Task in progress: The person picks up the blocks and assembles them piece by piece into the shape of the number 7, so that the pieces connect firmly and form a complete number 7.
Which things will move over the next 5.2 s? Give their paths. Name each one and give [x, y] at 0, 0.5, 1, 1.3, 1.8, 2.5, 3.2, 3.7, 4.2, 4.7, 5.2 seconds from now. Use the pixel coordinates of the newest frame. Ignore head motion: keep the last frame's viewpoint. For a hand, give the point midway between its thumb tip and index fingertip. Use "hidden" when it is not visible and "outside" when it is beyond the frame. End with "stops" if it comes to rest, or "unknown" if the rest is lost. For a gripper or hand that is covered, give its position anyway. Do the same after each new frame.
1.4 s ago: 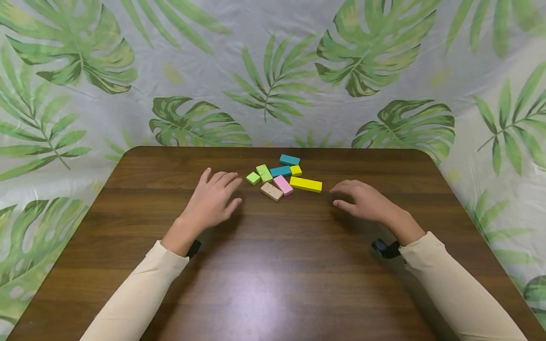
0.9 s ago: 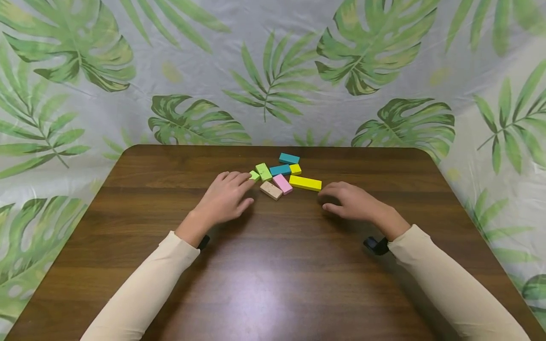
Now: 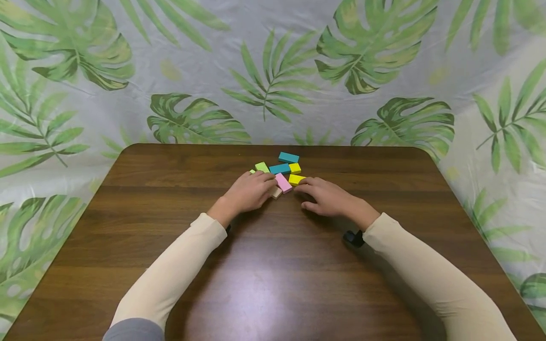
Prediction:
natural wood block: [276, 192] [274, 191] [273, 192] [272, 194] [271, 195] [269, 200] [270, 201] [269, 201] [269, 201] [269, 202] [272, 207]
pink block: [283, 183] [283, 183] [282, 183] [279, 182] [280, 188] [288, 193] [299, 200] [302, 199] stops
left hand: [278, 188] [276, 190] [274, 191] [272, 192] [270, 195] [269, 201] [270, 202] [270, 201] [271, 201] [270, 200] [273, 208]
right hand: [301, 198] [298, 195] [292, 187] [285, 189] [285, 192] [296, 197] [302, 197] [306, 197] [308, 193] stops

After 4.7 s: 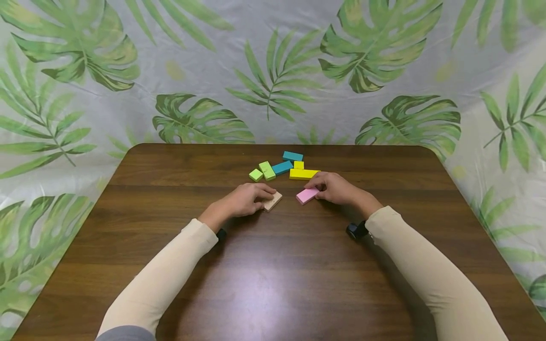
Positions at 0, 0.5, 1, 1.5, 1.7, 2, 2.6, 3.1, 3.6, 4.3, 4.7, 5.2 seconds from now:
natural wood block: [273, 201] [276, 206] [283, 214] [287, 218] [288, 219] stops
pink block: [307, 195] [308, 195] [306, 196] [304, 198] [302, 199] stops
left hand: [274, 199] [276, 207] [283, 214] [287, 219] [287, 220] [288, 221] [290, 222] [290, 223] [293, 221] [295, 217] stops
right hand: [313, 191] [314, 191] [312, 192] [309, 193] [307, 194] stops

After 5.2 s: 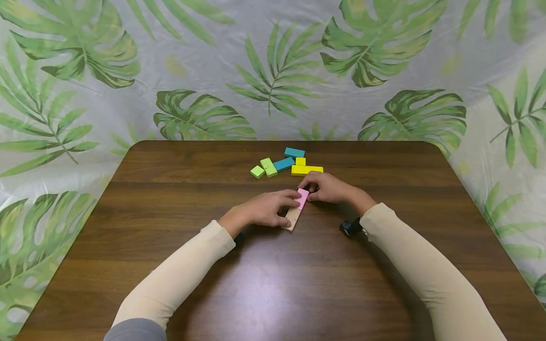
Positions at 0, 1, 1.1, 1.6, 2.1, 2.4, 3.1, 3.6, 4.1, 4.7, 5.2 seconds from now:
natural wood block: [293, 219] [292, 221] [291, 223] [289, 235] stops
pink block: [302, 199] [301, 202] [300, 203] [298, 213] stops
lime green rectangular block: [269, 167] [269, 167] [269, 167] [269, 167] [269, 167] [269, 167] [269, 167] [269, 167] [268, 166] [273, 173] [280, 180]
left hand: [298, 213] [299, 216] [298, 217] [296, 228] stops
right hand: [307, 194] [305, 197] [305, 199] [303, 209] [303, 212] [303, 213] [301, 202] [292, 165] [282, 168] [283, 175] [291, 182]

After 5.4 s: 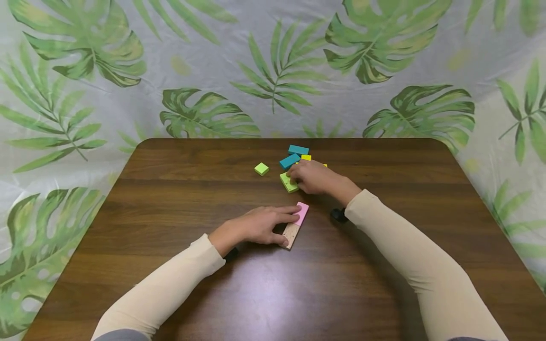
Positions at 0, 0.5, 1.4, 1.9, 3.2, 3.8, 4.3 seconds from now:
lime green rectangular block: [288, 183] [297, 184] [302, 192] [304, 190] [307, 193] stops
right hand: [299, 183] [304, 185] [310, 187] [312, 185] [313, 186] stops

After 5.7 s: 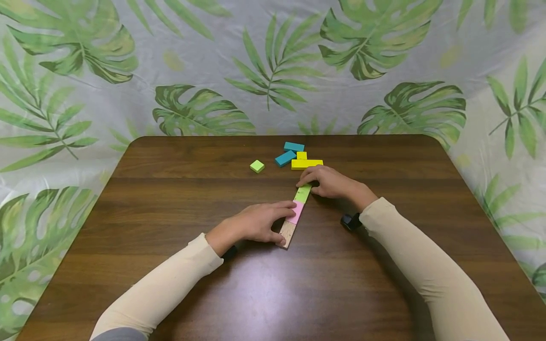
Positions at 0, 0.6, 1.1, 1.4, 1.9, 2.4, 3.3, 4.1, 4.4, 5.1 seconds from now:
right hand: [307, 187] [307, 187] [307, 187] [307, 188] [307, 188] [307, 188] [306, 188] [308, 179] [318, 172] [322, 165]

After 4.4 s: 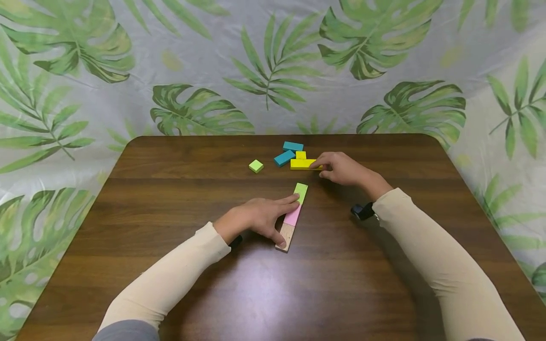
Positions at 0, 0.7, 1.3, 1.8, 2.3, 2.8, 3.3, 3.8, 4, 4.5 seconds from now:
long yellow block: [305, 164] [307, 165] [306, 166] [314, 170] [323, 171] [325, 171] [325, 171] [318, 176] stops
right hand: [318, 172] [322, 165] [320, 167] [328, 168] [336, 168] [338, 166] [338, 166] [329, 168] [326, 168] [324, 169]

